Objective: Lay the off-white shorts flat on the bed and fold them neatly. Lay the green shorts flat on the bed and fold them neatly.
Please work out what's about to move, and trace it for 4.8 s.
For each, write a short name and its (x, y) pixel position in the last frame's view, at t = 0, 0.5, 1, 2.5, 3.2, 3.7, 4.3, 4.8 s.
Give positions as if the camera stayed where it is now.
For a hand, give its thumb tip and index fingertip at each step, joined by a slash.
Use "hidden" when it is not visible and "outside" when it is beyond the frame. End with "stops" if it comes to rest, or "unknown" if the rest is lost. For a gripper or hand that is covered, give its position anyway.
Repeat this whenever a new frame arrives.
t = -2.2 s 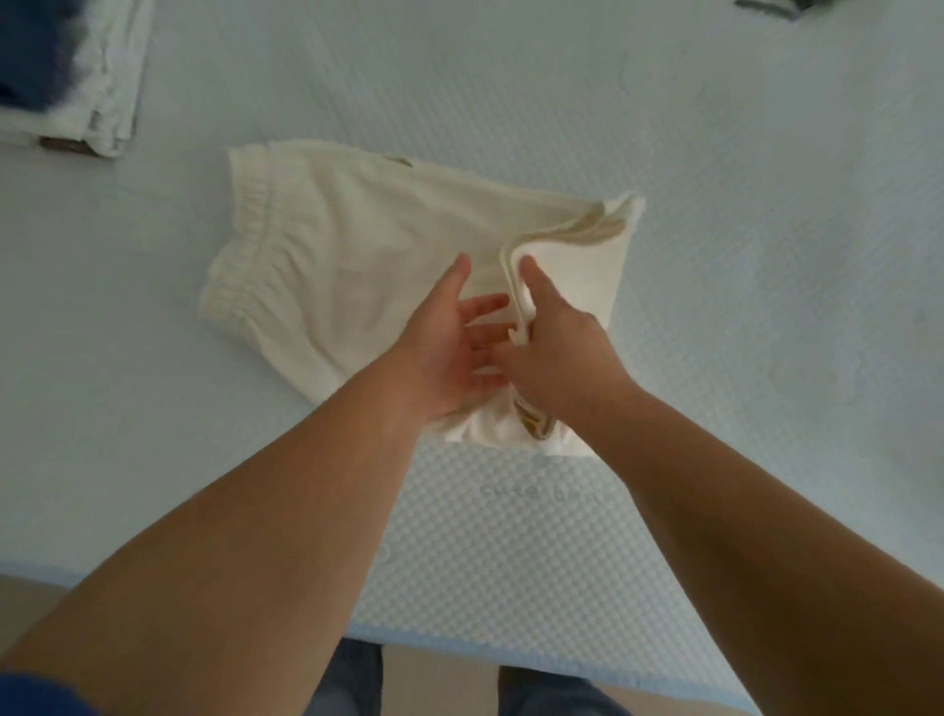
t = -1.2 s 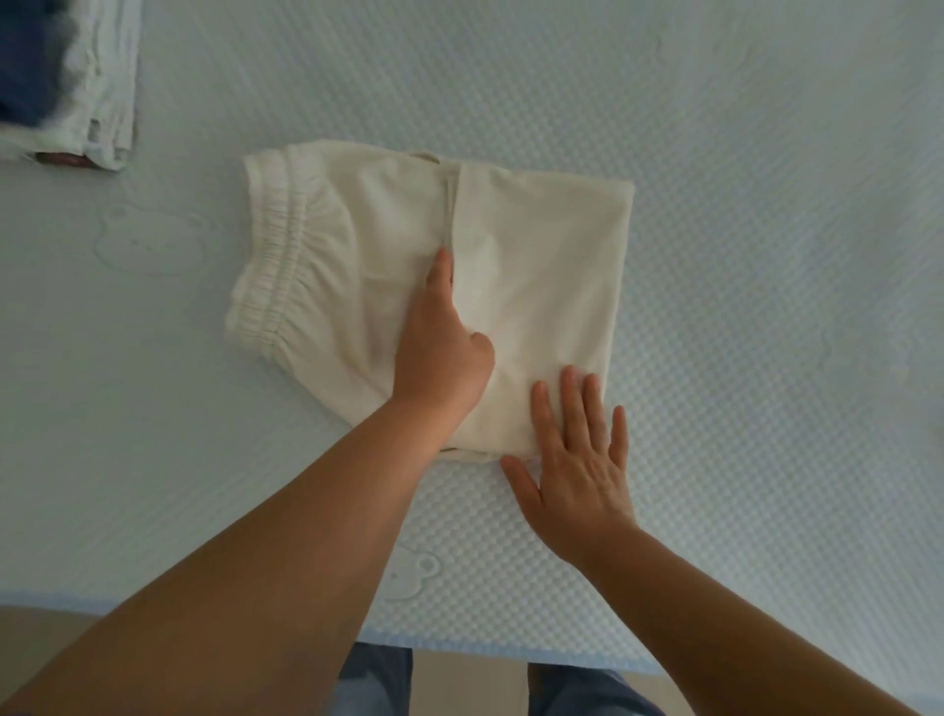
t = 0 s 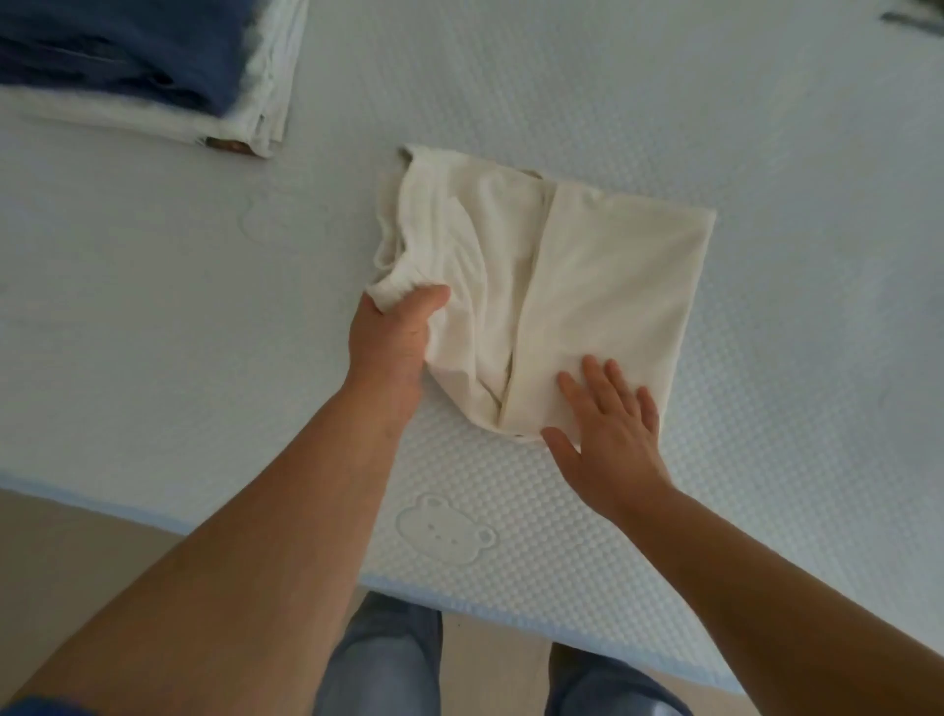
off-white shorts: (531, 295) (603, 306) (607, 317) (421, 323) outside outside outside outside
left hand: (456, 284)/(432, 259) (607, 390)/(595, 340) (645, 285)/(600, 273) (365, 366)/(368, 346) outside outside outside (125, 159)/(159, 149)
right hand: (544, 421)/(561, 362) (684, 357)/(690, 344) (605, 332)/(612, 288) (450, 350)/(458, 349) outside outside outside (410, 256)/(445, 258)

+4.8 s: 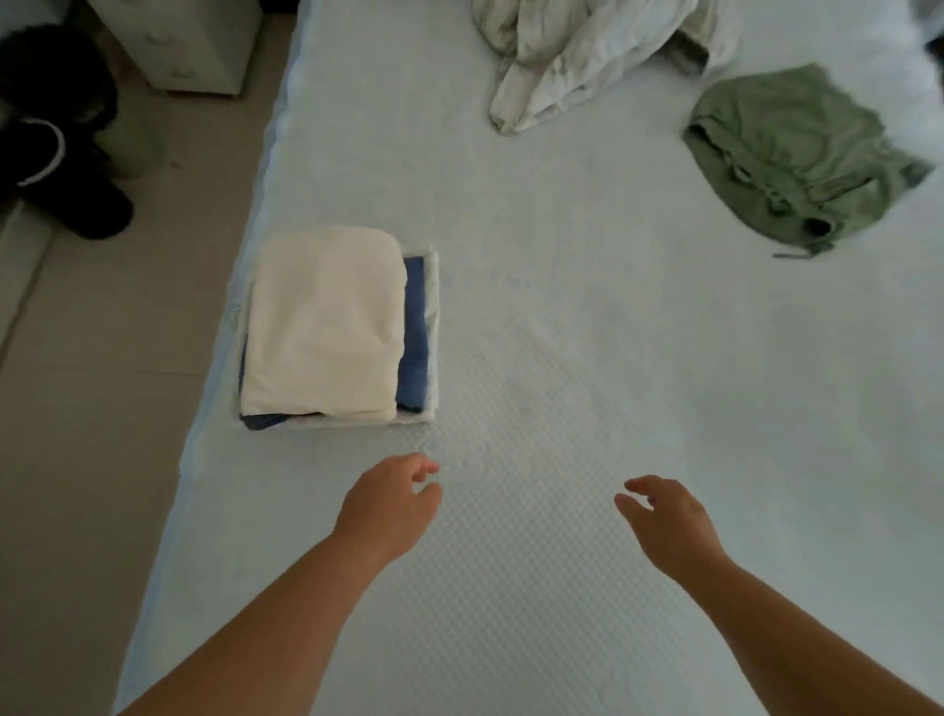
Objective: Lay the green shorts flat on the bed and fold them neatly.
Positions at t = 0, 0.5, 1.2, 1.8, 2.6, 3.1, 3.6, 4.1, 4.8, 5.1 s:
green shorts: (801, 155) (801, 155) (783, 162) (684, 434) (735, 550) (773, 461) (780, 511) (849, 456) (880, 525) (855, 508)
left hand: (429, 476)/(431, 458) (696, 364)/(670, 334) (686, 364)/(666, 333) (743, 501)/(735, 433) outside unknown
right hand: (606, 490)/(613, 480) (796, 407)/(795, 389) (786, 266)/(792, 256) (820, 644)/(816, 614) outside unknown

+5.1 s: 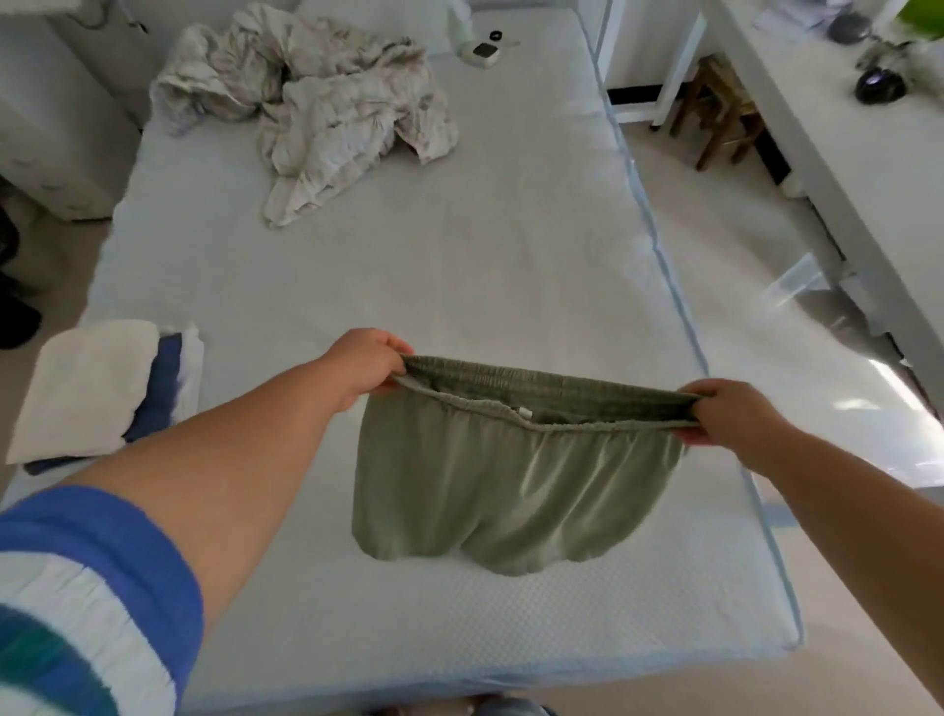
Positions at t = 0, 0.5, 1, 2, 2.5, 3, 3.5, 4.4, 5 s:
green shorts: (516, 472) (632, 358) (458, 471) (348, 489) (353, 506) (355, 521) (352, 505) (363, 497) (374, 477)
left hand: (396, 370)/(413, 360) (499, 253)/(524, 246) (341, 421)/(359, 418) (266, 552)/(261, 551) (265, 604)/(256, 606) (259, 610)/(236, 592) (307, 539)/(314, 515) (340, 417)/(337, 408) (345, 356)/(345, 360)
right hand: (690, 412)/(667, 407) (772, 456)/(771, 423) (408, 606)/(422, 604) (334, 618)/(346, 600) (398, 625)/(398, 611) (393, 664)/(406, 642) (436, 526)/(450, 511) (422, 454)/(429, 456) (423, 433)/(433, 444)

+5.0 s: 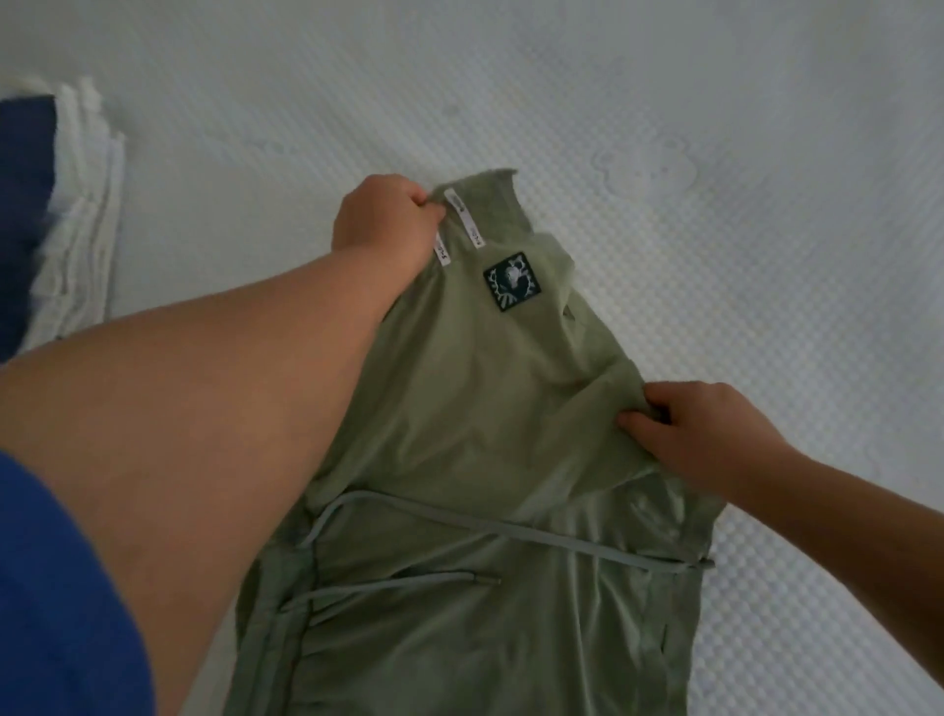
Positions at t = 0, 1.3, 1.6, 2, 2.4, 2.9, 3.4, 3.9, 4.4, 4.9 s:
green shorts: (494, 487) (453, 510) (453, 517) (434, 518) (374, 519) (419, 384) (417, 370) (429, 364) (398, 355) (402, 370)
left hand: (440, 197)/(435, 210) (305, 711)/(327, 644) (303, 715)/(296, 632) outside outside (203, 335)/(226, 348) (200, 371)/(199, 372) (309, 394)/(275, 334) (243, 489)/(199, 485) (276, 491)/(277, 478)
right hand: (614, 403)/(634, 433) outside outside outside (602, 682)/(545, 703) (451, 212)/(455, 202) (426, 177)/(428, 144) (402, 268)/(405, 214) (567, 413)/(594, 358) (589, 431)/(611, 413)

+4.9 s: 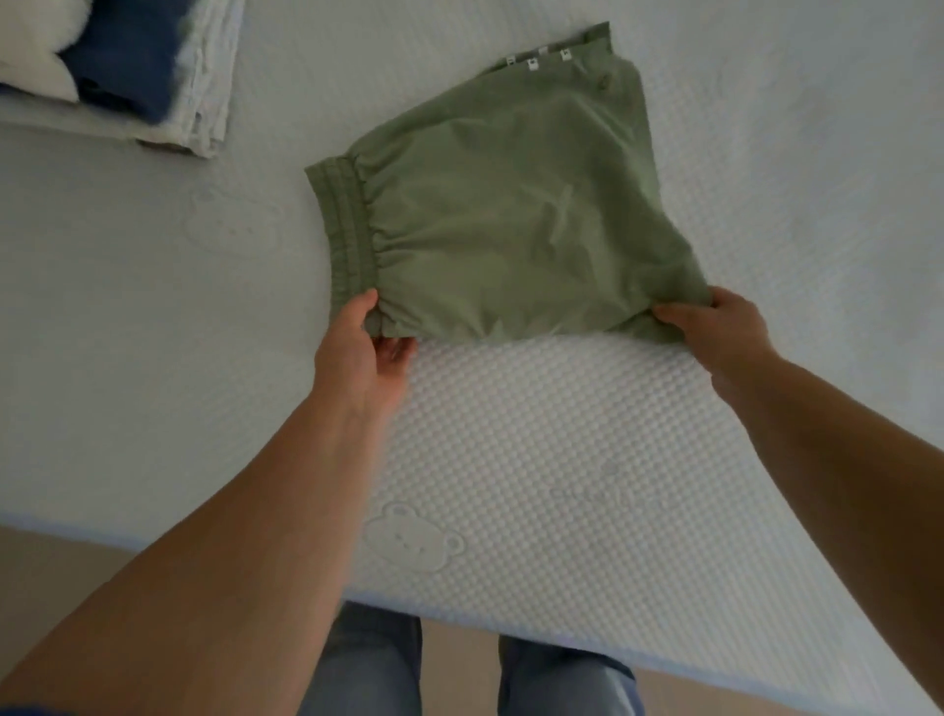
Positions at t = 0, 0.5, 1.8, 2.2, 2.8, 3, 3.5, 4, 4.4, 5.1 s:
green shorts: (509, 214) (440, 275) (446, 272) (455, 278) (453, 272) (454, 273) (444, 262) (441, 242) stops
left hand: (388, 291)/(387, 283) (290, 312)/(250, 316) (564, 401)/(561, 386) (534, 486)/(576, 443) (505, 468)/(539, 407) (514, 465)/(543, 407) (546, 405)/(543, 389) (547, 245)/(536, 281) (540, 255)/(517, 286) (531, 239)/(510, 284)
right hand: (645, 302)/(665, 293) (550, 418)/(566, 441) (588, 454)/(582, 483) (595, 494)/(626, 458) (587, 500)/(588, 436) (579, 496)/(577, 421) (580, 390)/(566, 400) (574, 317)/(574, 313) (616, 297)/(601, 330) (626, 248)/(619, 267)

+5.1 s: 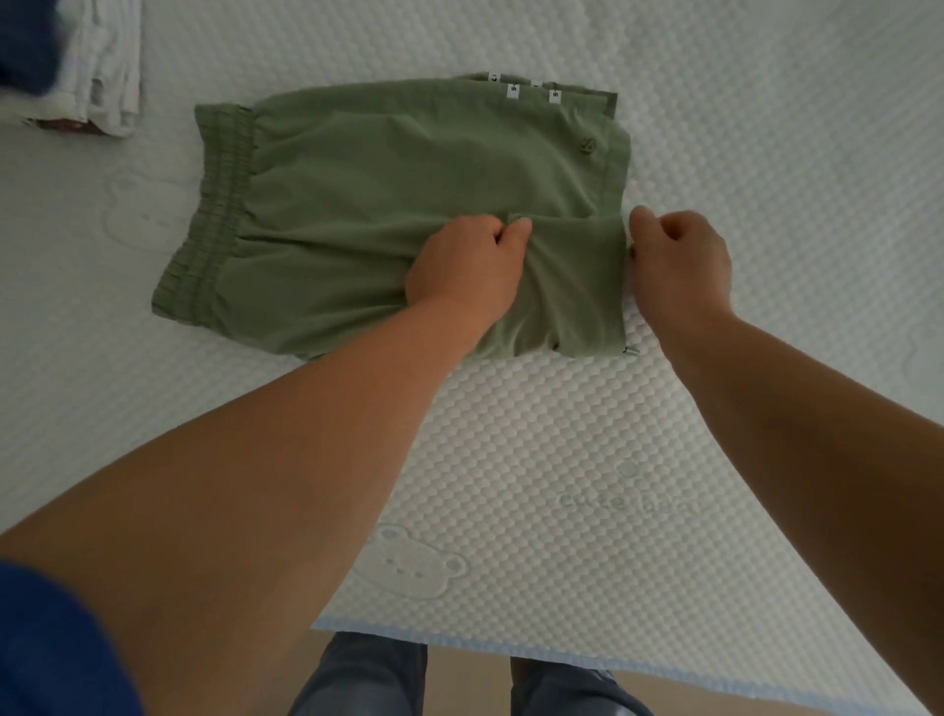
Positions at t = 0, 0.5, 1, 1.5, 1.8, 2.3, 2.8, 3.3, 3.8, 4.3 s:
green shorts: (406, 219) (412, 216) (409, 223) (351, 219) (266, 213) (247, 209) (245, 206) (237, 225) (269, 238) (276, 238)
left hand: (519, 205)/(497, 262) (528, 328)/(533, 272) (523, 344)/(521, 268) (442, 213)/(462, 262) (168, 148)/(292, 184) (198, 252)/(192, 217) (190, 239)/(171, 197) (262, 304)/(248, 228) (238, 299)/(210, 218) (193, 256)/(182, 262)
right hand: (636, 207)/(628, 231) (528, 324)/(553, 238) (557, 250)/(591, 251) (446, 210)/(463, 178) (206, 221)/(241, 130) (110, 371)/(184, 294) (194, 370)/(201, 322) (246, 420)/(261, 326) (277, 168)/(318, 96) (321, 260)/(395, 265)

